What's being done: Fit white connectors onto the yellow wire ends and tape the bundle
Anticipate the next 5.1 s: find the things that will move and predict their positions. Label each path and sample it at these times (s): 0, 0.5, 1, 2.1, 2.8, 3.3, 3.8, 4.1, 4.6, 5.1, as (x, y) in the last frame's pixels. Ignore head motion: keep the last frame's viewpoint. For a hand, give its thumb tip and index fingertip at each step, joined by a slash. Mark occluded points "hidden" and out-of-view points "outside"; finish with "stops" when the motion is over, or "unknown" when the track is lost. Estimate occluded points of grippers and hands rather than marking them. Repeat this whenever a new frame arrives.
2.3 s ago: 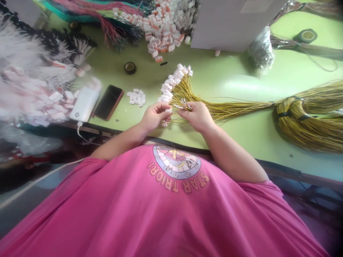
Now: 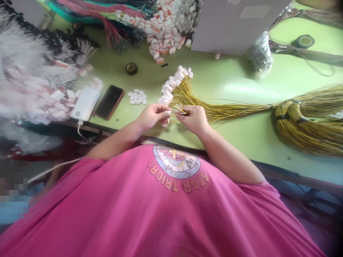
left hand: (172, 114)/(170, 112) (171, 120)/(170, 120) (146, 102)/(146, 102) (174, 118)/(172, 119) (163, 113)/(164, 109) (157, 101)/(160, 101) (171, 113)/(170, 111) stops
right hand: (178, 114)/(184, 120) (173, 118)/(177, 122) (176, 115)/(179, 120) (176, 118)/(178, 121) (177, 114)/(176, 115) (179, 112)/(182, 116) (176, 114)/(182, 118) (176, 114)/(177, 119) (174, 116)/(177, 120) (174, 116)/(180, 121)

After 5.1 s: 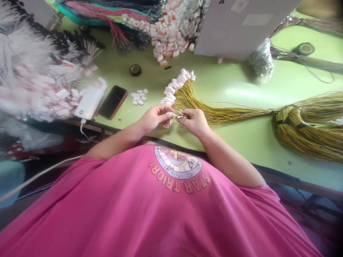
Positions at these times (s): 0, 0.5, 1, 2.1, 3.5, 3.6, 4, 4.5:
left hand: (175, 115)/(172, 113) (174, 116)/(172, 114) (174, 116)/(171, 112) (173, 116)/(170, 113) (140, 106)/(140, 106) (138, 104)/(140, 104) (164, 113)/(161, 107) (174, 117)/(171, 113)

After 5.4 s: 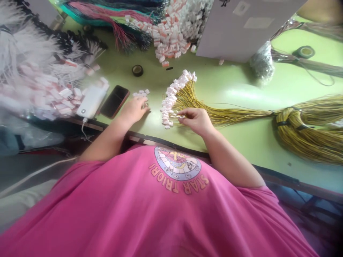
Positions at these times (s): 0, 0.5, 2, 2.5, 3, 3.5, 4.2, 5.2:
left hand: (148, 108)/(148, 103) (171, 111)/(172, 112) (142, 97)/(143, 99) (177, 117)/(175, 113) (177, 115)/(175, 113) (178, 117)/(175, 118) (146, 97)/(149, 96) (175, 114)/(175, 110)
right hand: (178, 118)/(177, 116) (179, 118)/(180, 120) (184, 115)/(183, 116) (181, 116)/(182, 118) (181, 117)/(186, 122) (182, 120)/(181, 124) (181, 119)/(178, 116) (179, 115)/(181, 118)

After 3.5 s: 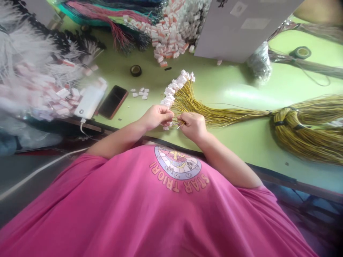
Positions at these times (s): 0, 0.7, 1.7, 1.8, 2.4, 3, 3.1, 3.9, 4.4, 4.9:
left hand: (177, 117)/(174, 118) (144, 97)/(147, 96) (174, 114)/(174, 110) (175, 116)/(174, 111) (179, 120)/(178, 117) (147, 94)/(148, 96) (148, 97)/(148, 99) (172, 113)/(173, 109) (175, 117)/(174, 115) (150, 91)/(150, 86)
right hand: (180, 120)/(180, 124) (179, 120)/(177, 116) (177, 115)/(179, 119) (177, 115)/(181, 119) (177, 118)/(179, 122) (182, 116)/(182, 117) (182, 116)/(183, 118) (181, 117)/(177, 115) (180, 121)/(175, 117) (182, 112)/(180, 113)

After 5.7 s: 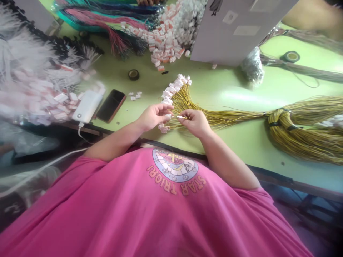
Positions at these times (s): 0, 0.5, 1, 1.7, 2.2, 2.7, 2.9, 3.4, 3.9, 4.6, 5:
small white connector: hidden hidden hidden hidden (139, 96) (139, 96) (139, 96) (139, 96) (139, 96) (158, 108) (171, 115)
left hand: (171, 119)/(173, 110) (172, 119)/(172, 115) (164, 117)/(165, 115) (142, 98)/(143, 98) (173, 113)/(173, 107) (175, 115)/(174, 112) (173, 115)/(173, 112) (178, 122)/(176, 118) (177, 120)/(176, 117) (157, 108)/(157, 106) (174, 117)/(172, 113)
right hand: (178, 119)/(178, 120) (180, 121)/(177, 120) (177, 120)/(174, 120) (179, 118)/(180, 121) (179, 117)/(185, 122) (180, 118)/(181, 122) (180, 118)/(180, 122) (179, 120)/(179, 124) (177, 120)/(178, 124) (181, 118)/(181, 118) (180, 117)/(179, 118)

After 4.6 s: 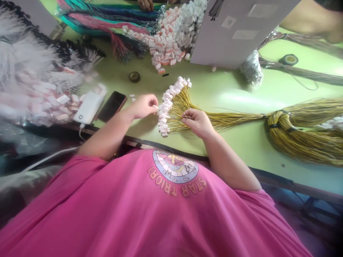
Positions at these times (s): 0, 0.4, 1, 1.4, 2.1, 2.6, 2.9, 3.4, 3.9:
small white connector: (159, 109) (171, 117) (172, 116) hidden hidden hidden hidden hidden hidden
small white connector: hidden (135, 100) (135, 100) (135, 100) (155, 107) (175, 113) (177, 114) stops
left hand: (158, 110)/(157, 107) (174, 118)/(172, 115) (173, 117)/(173, 115) (178, 121)/(176, 119) (141, 100)/(143, 101) (176, 114)/(175, 110) (178, 115)/(177, 112) stops
right hand: (181, 120)/(181, 120) (180, 119)/(179, 119) (182, 120)/(178, 121) (179, 123)/(175, 124) (181, 119)/(180, 118) (181, 117)/(183, 121) (182, 118)/(182, 119) (179, 117)/(181, 121) (179, 118)/(182, 122)

